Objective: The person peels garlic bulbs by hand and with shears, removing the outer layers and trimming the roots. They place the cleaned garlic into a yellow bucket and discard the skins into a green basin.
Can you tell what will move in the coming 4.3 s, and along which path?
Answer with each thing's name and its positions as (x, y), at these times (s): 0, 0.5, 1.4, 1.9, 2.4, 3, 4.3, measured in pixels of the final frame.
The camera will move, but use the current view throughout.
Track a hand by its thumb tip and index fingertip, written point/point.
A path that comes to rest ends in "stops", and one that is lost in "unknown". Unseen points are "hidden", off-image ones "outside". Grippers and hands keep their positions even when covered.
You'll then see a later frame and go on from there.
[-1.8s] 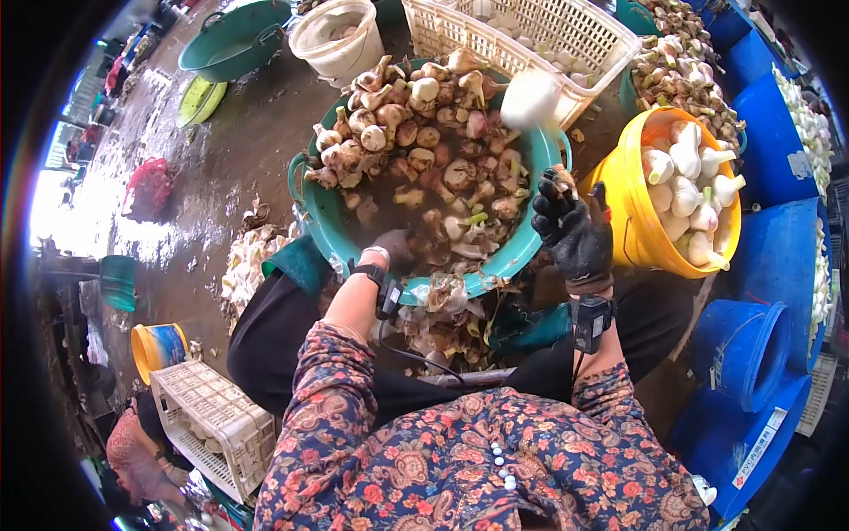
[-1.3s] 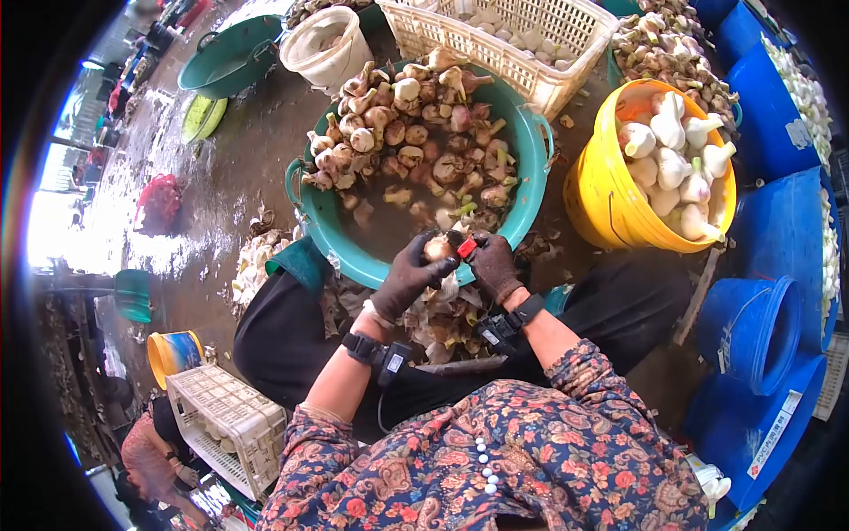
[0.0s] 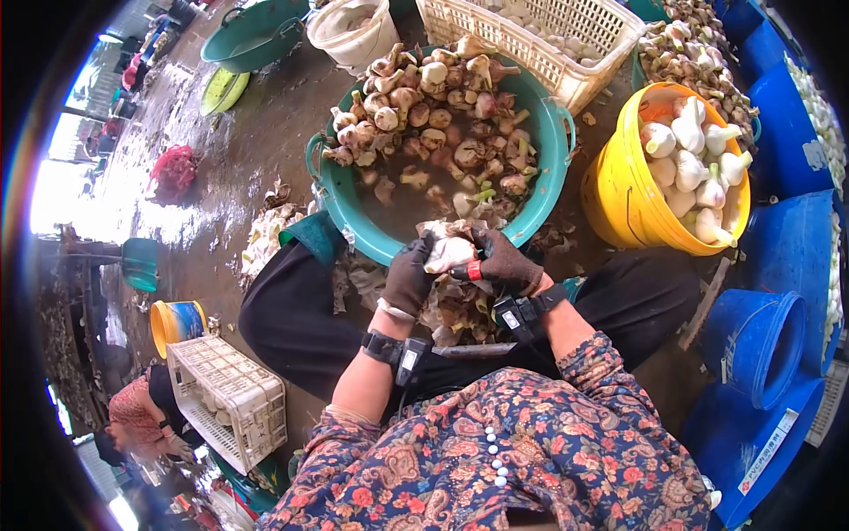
small knife with red band: (471, 271) (491, 235) (486, 231) (496, 227) (510, 225) (501, 234) hidden
large pinkish garlic bulb: (451, 251) (462, 258) (460, 251) (467, 232) (478, 224) (472, 230) (466, 230)
left hand: (439, 247)/(439, 236) (437, 260)/(444, 259) (436, 241)/(445, 244) (452, 255)/(440, 255) (425, 258)/(410, 262) (469, 251)/(461, 240) (430, 244)/(423, 246)
right hand: (454, 269)/(446, 235) (470, 246)/(463, 243) (458, 263)/(456, 234) (477, 229)/(464, 222) (493, 219)/(475, 222) stops

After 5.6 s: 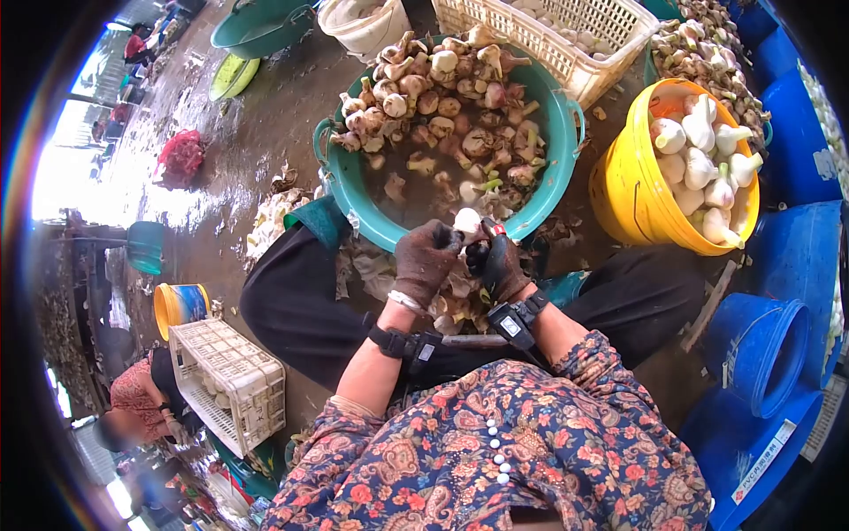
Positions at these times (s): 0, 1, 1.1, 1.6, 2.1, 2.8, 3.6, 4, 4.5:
small knife with red band: (496, 230) hidden hidden hidden (539, 141) (497, 237) (494, 241) (485, 266) (519, 226)
large pinkish garlic bulb: (468, 224) (463, 233) (465, 231) (592, 162) outside hidden hidden hidden hidden
small garlic bulb with stem: hidden hidden hidden hidden (449, 174) (472, 243) (467, 244) (462, 247) (492, 240)
left hand: (460, 234)/(447, 235) (412, 236)/(398, 238) (423, 256)/(404, 261) (448, 178)/(438, 188) (443, 162)/(457, 170) (483, 260)/(473, 234) (471, 259)/(471, 232) (456, 261)/(457, 241) (451, 290)/(453, 285)
right hand: (487, 219)/(474, 235) (481, 225)/(478, 239) (482, 223)/(480, 239) (618, 168)/(589, 155) (532, 119)/(514, 125) (489, 221)/(487, 231) (480, 242)/(475, 244) (465, 264)/(460, 232) (515, 211)/(494, 217)

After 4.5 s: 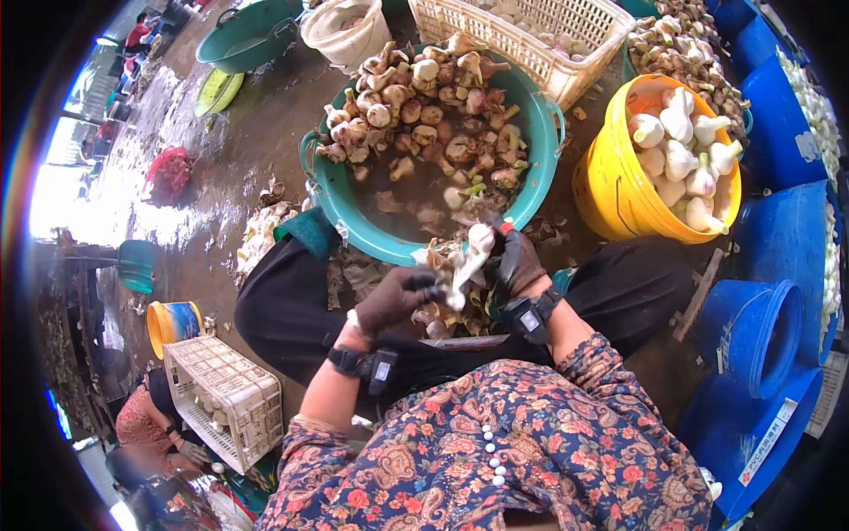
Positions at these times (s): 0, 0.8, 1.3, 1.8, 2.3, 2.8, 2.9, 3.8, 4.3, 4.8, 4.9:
small knife with red band: (504, 227) (523, 197) (486, 224) (482, 221) (478, 239) (484, 224) (492, 222) (554, 137) (488, 208) (477, 229) (477, 229)
green-stemmed garlic bulb: hidden (464, 198) (459, 220) (460, 226) (440, 231) (461, 239) (464, 236) (565, 36) hidden hidden hidden
green-stemmed garlic bulb: hidden hidden hidden hidden hidden hidden hidden hidden (464, 207) (455, 232) (452, 229)
left hand: (441, 293)/(443, 288) (472, 206)/(467, 191) (469, 237)/(457, 204) (461, 238)/(433, 188) (434, 236)/(439, 223) (429, 233)/(437, 232) (431, 249)/(440, 245) (461, 203)/(449, 183) (472, 223)/(464, 200) (467, 250)/(456, 220) (464, 250)/(455, 222)
right hand: (500, 213)/(479, 220) (520, 177)/(511, 196) (478, 210)/(480, 224) (471, 215)/(462, 230) (455, 233)/(446, 206) (466, 232)/(464, 227) (481, 222)/(471, 218) (583, 135)/(542, 134) (482, 202)/(493, 214) (468, 221)/(474, 232) (467, 224)/(471, 235)

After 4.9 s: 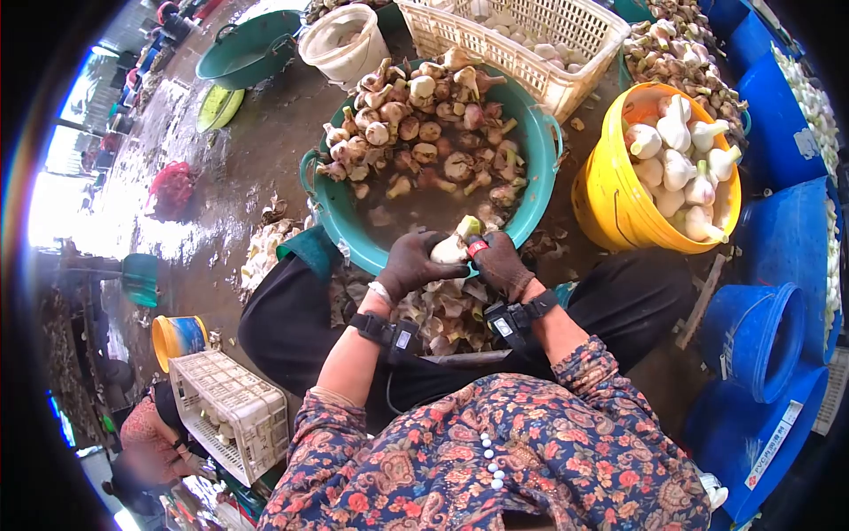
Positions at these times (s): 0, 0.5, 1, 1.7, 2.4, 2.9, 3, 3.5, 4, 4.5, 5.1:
small knife with red band: (476, 247) (478, 240) (458, 282) (495, 232) (528, 232) (523, 230) (520, 232) (497, 250) (501, 242) (488, 250) (486, 263)
green-stemmed garlic bulb: (451, 248) (457, 254) (439, 254) (471, 243) hidden hidden hidden hidden hidden hidden hidden
pink-skinned garlic bulb: hidden hidden hidden hidden hidden (482, 222) (482, 221) (468, 242) (466, 237) (466, 259) (449, 251)
left hand: (463, 269)/(454, 241) (451, 258)/(436, 232) (426, 263)/(422, 243) (403, 325)/(395, 307) (480, 221)/(480, 213) (491, 235)/(483, 219) (491, 230)/(485, 221) (481, 255)/(474, 236) (460, 255)/(464, 236) (468, 266)/(465, 255) (435, 237)/(447, 237)
right hand: (466, 243)/(470, 252) (460, 248)/(456, 246) (447, 271)/(435, 238) (487, 225)/(489, 240) (521, 215)/(514, 236) (518, 214)/(512, 239) (512, 219)/(511, 240) (487, 238)/(496, 249) (490, 230)/(475, 247) (471, 246)/(462, 260) (465, 264)/(458, 260)

